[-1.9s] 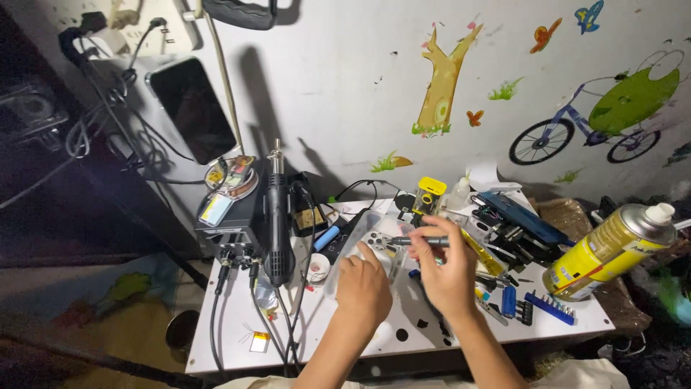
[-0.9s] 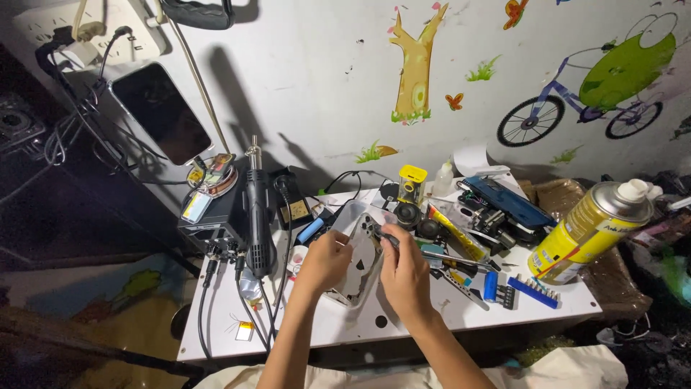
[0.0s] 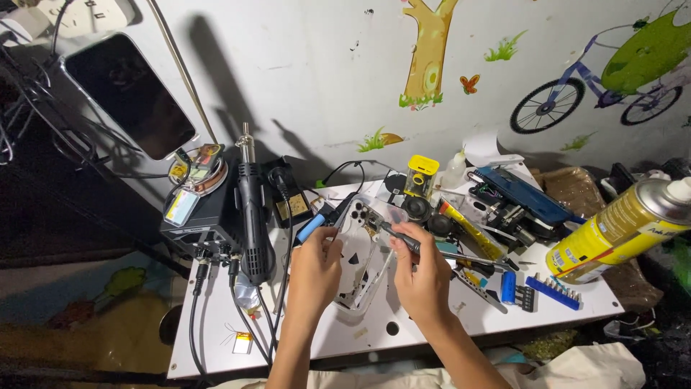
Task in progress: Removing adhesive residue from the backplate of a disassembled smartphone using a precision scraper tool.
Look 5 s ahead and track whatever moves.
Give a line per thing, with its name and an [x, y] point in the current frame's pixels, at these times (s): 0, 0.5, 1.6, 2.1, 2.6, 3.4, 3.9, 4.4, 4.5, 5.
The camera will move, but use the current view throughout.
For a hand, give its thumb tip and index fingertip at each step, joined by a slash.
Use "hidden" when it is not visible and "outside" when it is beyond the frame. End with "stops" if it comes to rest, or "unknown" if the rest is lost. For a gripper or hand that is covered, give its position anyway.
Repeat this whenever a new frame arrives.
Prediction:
white smartphone with exposed back: [360, 251] [356, 249] [360, 234] [365, 235] [366, 236] [357, 240] [352, 244] [348, 242] [347, 240] [353, 246]
dark grey pen-shaped tool: [405, 239] [471, 221] [446, 284] stops
silver precision scraper: [469, 258] [469, 258] [469, 258] [469, 258] [469, 258] [475, 261] [430, 214] [367, 216] [372, 227] [400, 234]
round white coil cover: [357, 249] [357, 244] hidden hidden hidden [361, 233] [355, 229] [357, 236] [357, 238] [359, 245]
left hand: [339, 246]/[337, 234] [347, 252]/[338, 232] [355, 244]/[352, 239] [356, 244]/[354, 238] [358, 245]/[356, 236] [347, 234]/[345, 233] [329, 233]/[338, 225] [341, 237]/[346, 227] [346, 238]/[347, 225] [343, 247]/[343, 226]
right hand: [399, 240]/[401, 226] [460, 224]/[459, 215] [431, 301]/[426, 293] unknown

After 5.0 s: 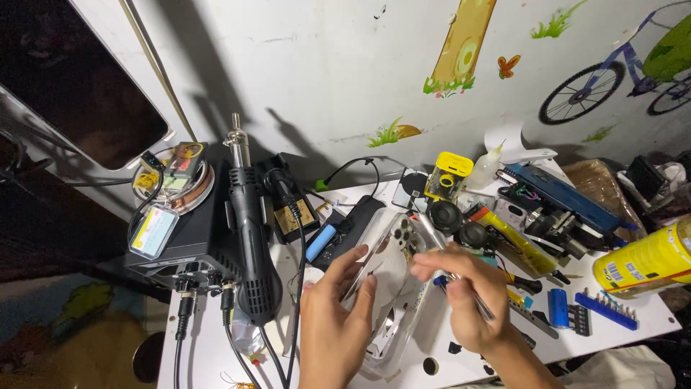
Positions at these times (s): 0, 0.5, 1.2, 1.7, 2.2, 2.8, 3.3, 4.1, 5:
silver precision scraper: [451, 265] [408, 321] [398, 319] [407, 312] [400, 306] [403, 308] [418, 307] [427, 298] [443, 264]
round white coil cover: [389, 272] [389, 272] [387, 269] [394, 270] [390, 269] [385, 274] [388, 276] [380, 283] [393, 293]
left hand: [371, 278]/[366, 248] [345, 271]/[351, 243] [343, 270]/[345, 241] [349, 271]/[355, 241] [344, 272]/[355, 241] [363, 269]/[362, 247] [367, 268]/[367, 247] [355, 270]/[356, 245] [383, 288]/[372, 254]
right hand: [455, 282]/[422, 261] [410, 334]/[410, 325] [396, 331]/[395, 320] [399, 322]/[403, 312] [400, 318]/[392, 309] [398, 322]/[394, 311] [420, 320]/[406, 310] [428, 309]/[420, 301] [414, 269]/[414, 265]

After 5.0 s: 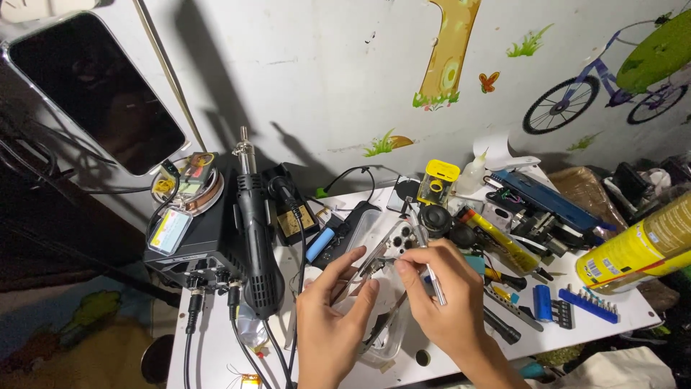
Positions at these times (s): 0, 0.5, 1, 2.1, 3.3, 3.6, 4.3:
white smartphone with exposed back: [383, 279] [381, 281] [381, 279] [385, 285] [388, 299] stops
silver precision scraper: [428, 257] [426, 249] [437, 251] [425, 241] [433, 284] [428, 293] [422, 301]
left hand: [375, 281]/[366, 251] [376, 284]/[365, 252] [371, 282]/[360, 253] [374, 278]/[365, 271] [387, 290]/[358, 295] [377, 288]/[354, 300] [373, 287]/[351, 301]
right hand: [402, 262]/[403, 259] [408, 256]/[409, 257] [420, 255]/[416, 258] [397, 249]/[400, 248] [397, 286]/[407, 290] [392, 290]/[402, 294] [388, 298]/[397, 297]

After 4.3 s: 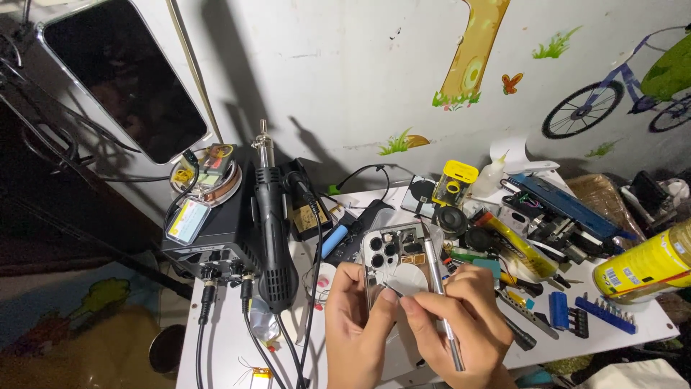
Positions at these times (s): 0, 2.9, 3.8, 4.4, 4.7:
white smartphone with exposed back: [401, 299] hidden [352, 285] stops
silver precision scraper: [443, 303] outside [377, 295] [372, 274] [368, 274]
round white coil cover: [406, 289] hidden [354, 277] [356, 285] [357, 288]
left hand: [391, 286]/[367, 299] [414, 253]/[409, 248] [343, 290]/[344, 264] [344, 280]/[350, 270] [346, 282]/[349, 270]
right hand: [408, 298]/[416, 298] outside [357, 281]/[348, 261] [352, 274]/[355, 265] [358, 269]/[356, 268]

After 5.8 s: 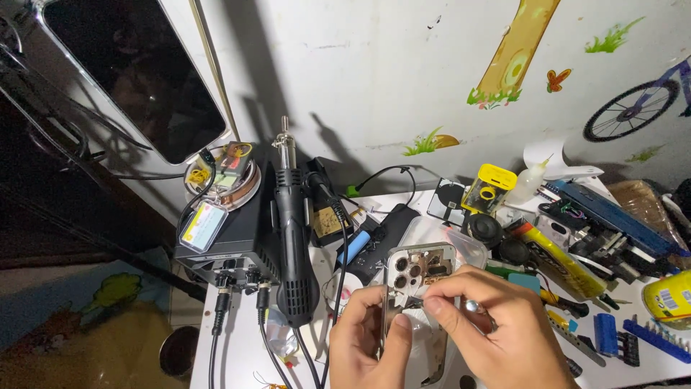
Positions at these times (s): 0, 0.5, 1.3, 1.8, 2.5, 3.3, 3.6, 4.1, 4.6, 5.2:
silver precision scraper: [477, 310] [475, 334] [465, 373] [486, 328] [479, 330] [488, 331] [489, 332] [484, 341] [484, 340] [493, 333]
round white coil cover: [419, 327] [420, 308] [418, 310] [423, 312] [421, 314] hidden hidden hidden hidden [414, 310]
left hand: [404, 315]/[394, 296] [412, 312]/[396, 300] [405, 314]/[397, 301] [413, 317]/[401, 307] [407, 319]/[397, 308] [414, 323]/[400, 306] [415, 324]/[402, 310] [409, 322]/[398, 313] [408, 316]/[396, 303] [400, 304]/[391, 295]
right hand: [431, 296]/[427, 305] [429, 309]/[418, 309] [427, 324]/[413, 316] [424, 322]/[419, 321] [420, 321]/[417, 327] [424, 322]/[421, 324] [427, 323]/[422, 326] [427, 323]/[422, 326] [430, 317]/[426, 322] [444, 305]/[441, 316]

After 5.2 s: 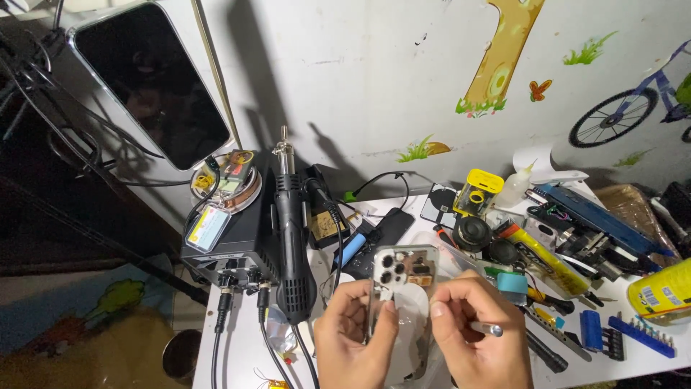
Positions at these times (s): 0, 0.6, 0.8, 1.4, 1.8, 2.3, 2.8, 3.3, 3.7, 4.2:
white smartphone with exposed back: [403, 311] [402, 311] [405, 310] [403, 308] [402, 310] [404, 308] [400, 312] [400, 312] [391, 312] [388, 309]
silver precision scraper: [480, 326] [442, 360] [446, 340] [447, 321] [453, 317] [461, 312] [441, 356] [454, 351] [474, 358] [498, 338]
round white coil cover: [408, 307] [408, 302] [407, 305] [406, 313] [407, 307] [410, 307] [405, 304] [414, 304] [426, 317] [434, 304]
left hand: [395, 301]/[386, 293] [395, 300]/[385, 296] [397, 302]/[388, 298] [396, 300]/[388, 297] [394, 299]/[384, 296] [398, 301]/[388, 296] [375, 300]/[374, 289] [379, 298]/[380, 290] [364, 296]/[362, 288] [359, 294]/[357, 287]
right hand: [435, 301]/[433, 312] [412, 305]/[411, 298] [416, 298]/[416, 299] [423, 295]/[423, 297] [432, 296]/[428, 297] [437, 292]/[432, 295] [400, 336]/[402, 295] [404, 337]/[422, 306] [430, 336]/[439, 315] [450, 311]/[454, 304]

